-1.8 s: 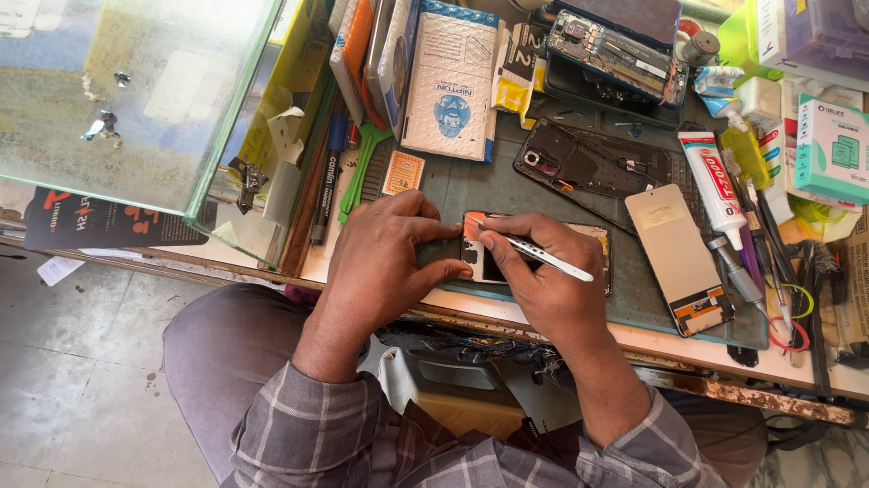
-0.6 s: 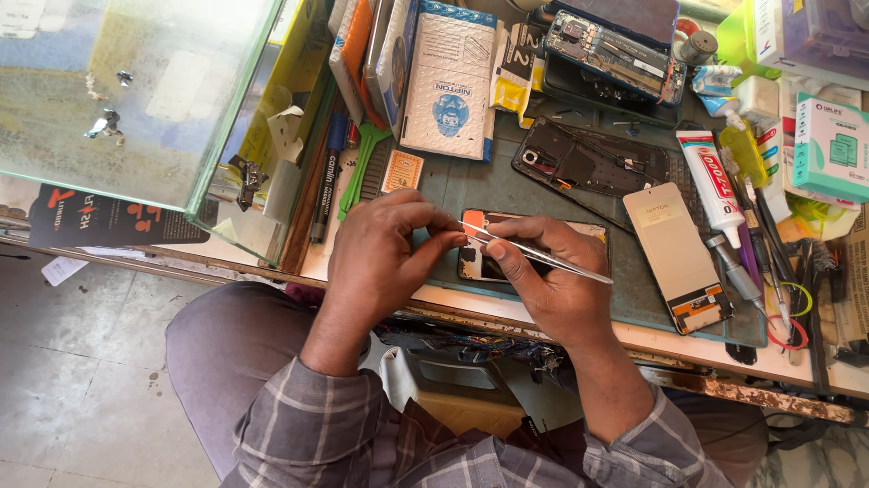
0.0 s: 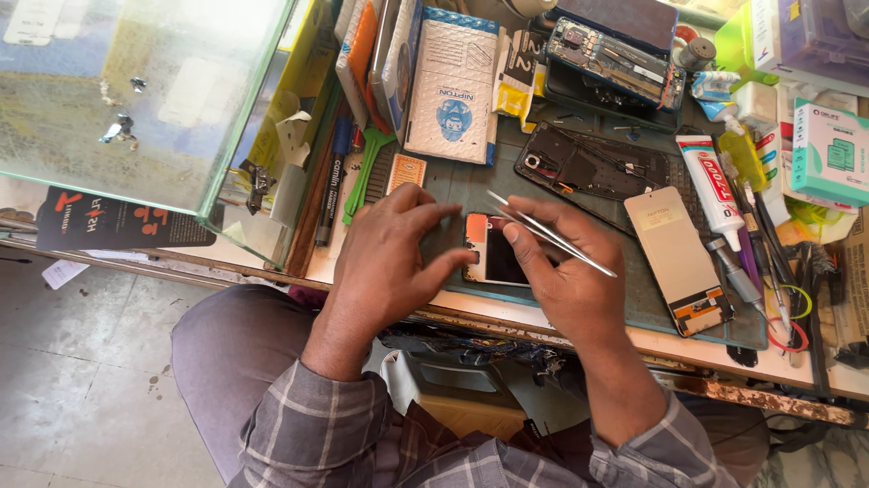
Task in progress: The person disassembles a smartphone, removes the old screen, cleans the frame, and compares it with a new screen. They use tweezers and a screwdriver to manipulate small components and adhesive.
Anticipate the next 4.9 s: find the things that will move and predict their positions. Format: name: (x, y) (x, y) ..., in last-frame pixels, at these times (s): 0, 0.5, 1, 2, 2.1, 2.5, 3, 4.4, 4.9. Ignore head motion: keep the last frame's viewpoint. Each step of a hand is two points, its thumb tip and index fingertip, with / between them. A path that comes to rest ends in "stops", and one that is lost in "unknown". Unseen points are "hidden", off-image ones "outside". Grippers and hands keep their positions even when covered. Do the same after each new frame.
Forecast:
silver metal tweezers: (554, 237) (544, 236) (533, 241) (543, 234) (542, 234) (534, 240) stops
left hand: (471, 256)/(454, 209) (477, 290)/(457, 227) (475, 290)/(463, 232) stops
right hand: (508, 232)/(512, 205) (497, 229)/(498, 215) (492, 226)/(496, 214) stops

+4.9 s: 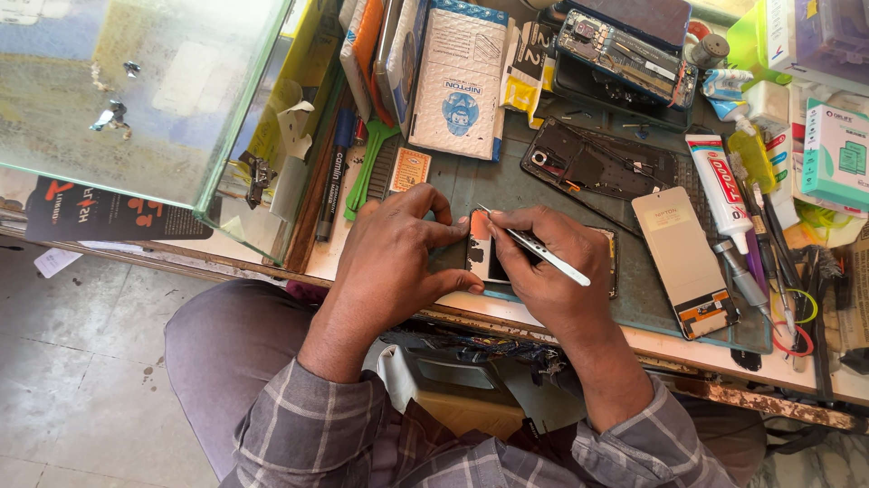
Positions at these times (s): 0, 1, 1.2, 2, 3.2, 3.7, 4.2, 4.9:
silver metal tweezers: (538, 248) (539, 247) (539, 254) (520, 268) (530, 259) stops
left hand: (479, 295)/(468, 236) (479, 294)/(466, 235) (478, 292)/(463, 234) (478, 293)/(463, 237) (479, 292)/(461, 222) (478, 290)/(465, 210) stops
right hand: (494, 229)/(502, 218) (494, 229)/(501, 218) (494, 234)/(502, 222) (491, 244)/(491, 232) (496, 233)/(500, 222) stops

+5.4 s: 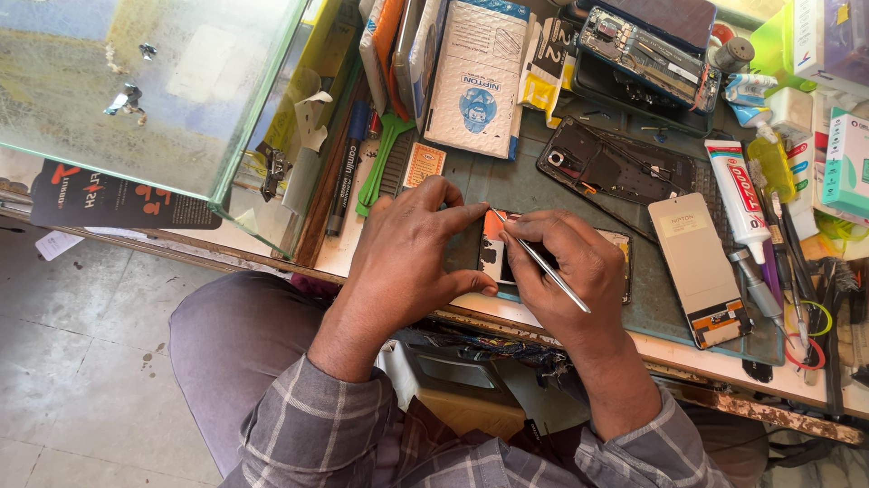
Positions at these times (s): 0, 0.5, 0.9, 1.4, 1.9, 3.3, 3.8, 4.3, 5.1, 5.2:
silver metal tweezers: (540, 262) (543, 268) (549, 266) (540, 269) (538, 275) (622, 355) (799, 389) (716, 340) (723, 305) (723, 305)
left hand: (490, 292)/(481, 209) (490, 294)/(483, 208) (490, 296)/(483, 207) (490, 294)/(483, 209) (490, 294)/(483, 212) (503, 290)/(501, 273) (518, 277)/(500, 275) (520, 267)/(502, 267) stops
right hand: (505, 237)/(514, 228) (508, 237)/(518, 231) (511, 239)/(517, 232) (506, 242)/(513, 232) (506, 243)/(515, 237) (532, 319)/(546, 308) (643, 337)/(644, 331) (645, 340)/(683, 371) (674, 316)/(746, 285) (679, 313)/(743, 285)

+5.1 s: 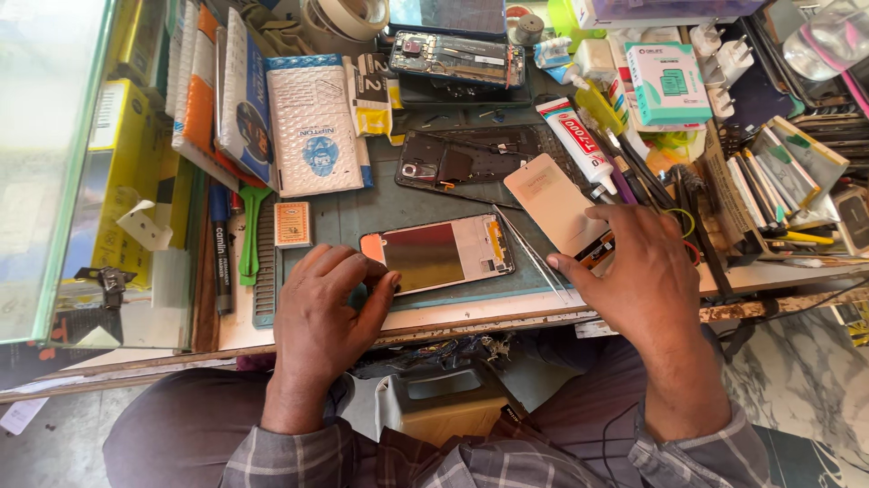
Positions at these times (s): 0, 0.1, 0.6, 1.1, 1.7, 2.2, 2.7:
beige-backed phone screen with orange flex cable: (563, 211) (564, 212) (492, 217) (430, 220) (454, 210) stops
right hand: (554, 260)/(598, 211) (558, 256)/(598, 211) (500, 268)/(535, 216) (429, 262)/(462, 217) (455, 244)/(498, 202) unknown

